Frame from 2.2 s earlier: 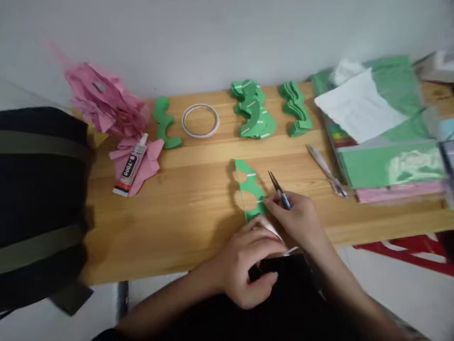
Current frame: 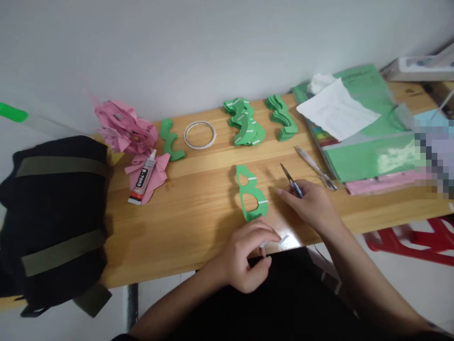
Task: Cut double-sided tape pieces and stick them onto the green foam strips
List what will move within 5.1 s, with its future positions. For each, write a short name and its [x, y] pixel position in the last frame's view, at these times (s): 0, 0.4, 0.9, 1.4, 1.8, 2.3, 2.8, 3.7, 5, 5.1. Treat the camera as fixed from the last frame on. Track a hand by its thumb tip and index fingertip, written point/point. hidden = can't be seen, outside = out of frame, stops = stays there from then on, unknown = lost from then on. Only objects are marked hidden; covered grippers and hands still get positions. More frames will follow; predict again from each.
blue-handled thread snips: [294, 186] [309, 204] [310, 213] [350, 228] [333, 233] [292, 233] [323, 196] [320, 172] [281, 169] [280, 169]
wavy green foam strip: [251, 191] [251, 191] [251, 191] [251, 191] [251, 191] [251, 191] [251, 191] [268, 195] [267, 191] [266, 191]
wide white tape piece: hidden [234, 224] [263, 242] [262, 239] [247, 237] [231, 217] [224, 195] hidden hidden hidden
narrow white tape piece: hidden [248, 205] [281, 229] [297, 232] [295, 209] [276, 189] [291, 211] [287, 174] [256, 171] [256, 171]
small white tape piece: [283, 240] [267, 258] [283, 289] [289, 288] [289, 269] [272, 253] hidden hidden hidden hidden
left hand: [269, 266]/[285, 248] [229, 248]/[246, 216] [277, 260]/[279, 236] [281, 264]/[279, 225] [274, 263]/[268, 224] [259, 249]/[244, 203] [237, 206]/[235, 181] [267, 221]/[268, 184] stops
right hand: [276, 189]/[289, 199] [292, 202]/[286, 210] [286, 220]/[286, 225] [315, 229]/[309, 226] [310, 237]/[299, 206] [278, 241]/[278, 194] [299, 206]/[317, 169] [305, 172]/[318, 156] [269, 171]/[280, 156] [269, 170]/[280, 155]

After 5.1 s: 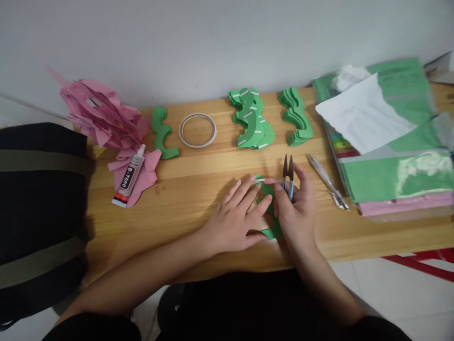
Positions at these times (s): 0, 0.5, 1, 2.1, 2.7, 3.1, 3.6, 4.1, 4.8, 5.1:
blue-handled thread snips: [288, 182] [288, 181] [325, 191] [370, 263] [411, 261] [351, 305] [359, 308] [355, 305] [306, 232] [303, 217]
wide white tape piece: hidden hidden hidden [300, 229] [305, 230] [284, 213] [285, 219] [282, 218] [254, 171] [244, 165]
small white tape piece: hidden hidden hidden [321, 271] [334, 277] [333, 237] [339, 252] [333, 247] [285, 206] [278, 192]
left hand: [269, 236]/[270, 198] [268, 236]/[271, 198] [280, 237]/[279, 189] [310, 265]/[332, 227] [343, 292]/[328, 212] [360, 272]/[302, 177] [352, 277]/[309, 191] [349, 271]/[307, 191] [303, 219]/[271, 154] [286, 201]/[263, 150]
right hand: [275, 182]/[289, 165] [275, 183]/[289, 166] [308, 189]/[321, 172] [342, 272]/[348, 289] [418, 288]/[361, 234] [375, 318]/[314, 286] [387, 325]/[323, 298] [388, 327]/[328, 302] [315, 235]/[296, 248] [309, 222]/[300, 239]

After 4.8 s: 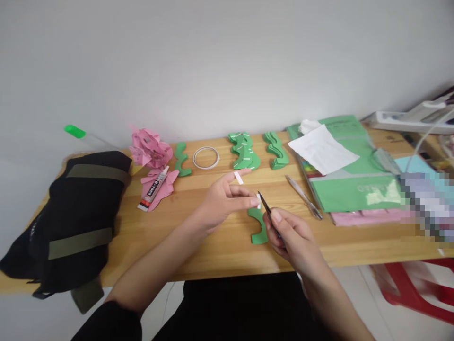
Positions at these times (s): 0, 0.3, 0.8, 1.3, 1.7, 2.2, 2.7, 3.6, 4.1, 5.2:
blue-handled thread snips: [270, 214] [271, 209] [268, 230] [271, 242] [274, 252] [275, 255] [276, 255] [276, 256] stops
wide white tape piece: [238, 177] [232, 174] [251, 183] [252, 199] [252, 215] [263, 220] [273, 224] [277, 226] [275, 216] [275, 216]
small white tape piece: [258, 200] [254, 191] [263, 200] [268, 211] [272, 221] [278, 235] [284, 243] [285, 236] [285, 232] [287, 230]
thin white tape sliver: hidden hidden [256, 220] [257, 235] [258, 244] [258, 248] [255, 247] [259, 250] [256, 251] [257, 256]
left hand: [263, 201]/[251, 170] [254, 192]/[246, 167] [256, 217]/[264, 178] [255, 230]/[277, 210] [256, 244]/[281, 214] [259, 244]/[292, 224] [254, 240]/[304, 228] [253, 243]/[305, 226] [262, 242]/[309, 212] [258, 247]/[312, 220]
right hand: [270, 210]/[268, 230] [272, 209]/[272, 228] [260, 235]/[267, 243] [266, 247]/[273, 257] [268, 257]/[284, 267] [268, 262]/[281, 272] [269, 263]/[289, 272] [269, 264]/[277, 268] [269, 267]/[282, 272] [272, 273]/[265, 268]

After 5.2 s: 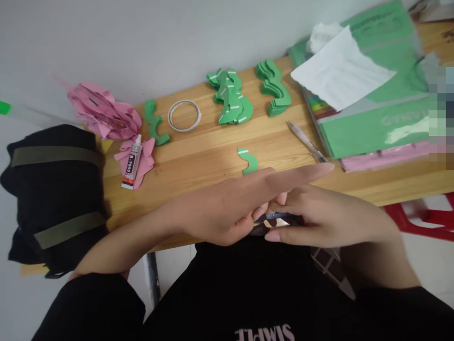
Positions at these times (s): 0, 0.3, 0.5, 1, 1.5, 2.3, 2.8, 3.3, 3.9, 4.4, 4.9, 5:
blue-handled thread snips: [275, 221] [277, 223] [278, 221] [282, 219] [282, 218] [300, 174] [291, 187] [300, 179] [287, 180] stops
wide white tape piece: [270, 173] [270, 174] [273, 183] [261, 184] [248, 173] [234, 161] [233, 164] hidden hidden hidden hidden hidden
small white tape piece: [286, 190] [287, 190] hidden hidden hidden [257, 192] [260, 199] [265, 170] [252, 173] stops
left hand: [252, 212]/[322, 171] [245, 207]/[322, 142] [244, 213]/[324, 162] [253, 217]/[309, 170] [255, 217]/[302, 178] [251, 192]/[251, 154] [248, 191]/[248, 155] [237, 199]/[250, 190] [242, 207]/[250, 188] [245, 210]/[251, 187] [249, 214]/[255, 188] [250, 215]/[254, 187]
right hand: [268, 236]/[261, 232] [269, 235]/[284, 235] [273, 233]/[284, 236] [275, 232]/[290, 233] [275, 229]/[291, 231] [284, 184]/[284, 195] [264, 193]/[269, 198] [278, 173]/[274, 174] [267, 178]/[260, 176] [267, 179]/[260, 175] [267, 179]/[262, 176] [270, 178]/[266, 174]

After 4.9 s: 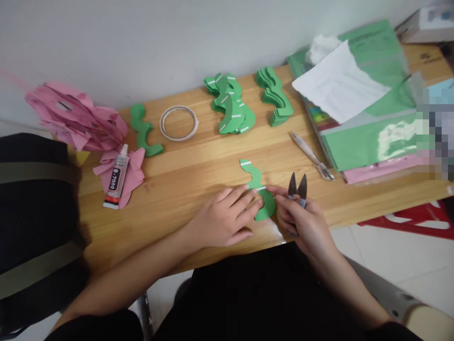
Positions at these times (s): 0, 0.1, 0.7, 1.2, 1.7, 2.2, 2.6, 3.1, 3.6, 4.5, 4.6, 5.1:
blue-handled thread snips: [297, 198] [297, 198] [318, 195] [307, 168] [313, 153] [350, 169] [407, 172] [395, 160] [316, 153] [315, 174] [322, 176] [325, 173]
wide white tape piece: hidden hidden hidden hidden [255, 122] hidden hidden [309, 128] [277, 142] hidden hidden hidden
small white tape piece: [260, 188] [261, 187] [264, 192] [268, 198] [268, 198] [268, 198] [268, 198] hidden hidden hidden hidden hidden
thin white tape sliver: hidden hidden hidden [288, 155] [276, 139] [300, 152] [351, 148] hidden hidden hidden hidden hidden
left hand: [255, 232]/[260, 202] [256, 233]/[259, 202] [267, 235]/[277, 199] [261, 208]/[263, 187] unknown
right hand: [275, 196]/[267, 189] [277, 194]/[270, 187] [302, 196]/[291, 187] [305, 172]/[289, 162] [352, 141]/[306, 134] [374, 165]/[350, 135] [421, 161]/[410, 135] [346, 171]/[358, 144] [317, 166]/[310, 145] unknown

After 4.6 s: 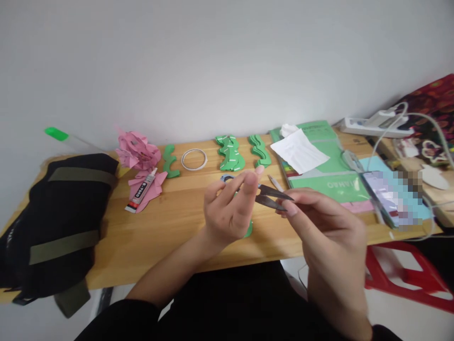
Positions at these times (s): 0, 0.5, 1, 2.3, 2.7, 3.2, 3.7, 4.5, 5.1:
blue-handled thread snips: [254, 190] [262, 193] [263, 194] [266, 209] [261, 210] [248, 201] [244, 201] stops
wide white tape piece: hidden hidden hidden [254, 190] [249, 186] [237, 180] stops
left hand: [249, 191]/[269, 179] [265, 189]/[265, 178] [268, 190]/[270, 177] [273, 210]/[257, 175] [274, 204]/[256, 178] [260, 191]/[248, 177] [254, 191]/[243, 176] stops
right hand: [285, 204]/[287, 201] [287, 206]/[288, 204] [285, 207]/[288, 203] [280, 204]/[282, 206] [287, 196]/[289, 197] [301, 153]/[302, 156] unknown

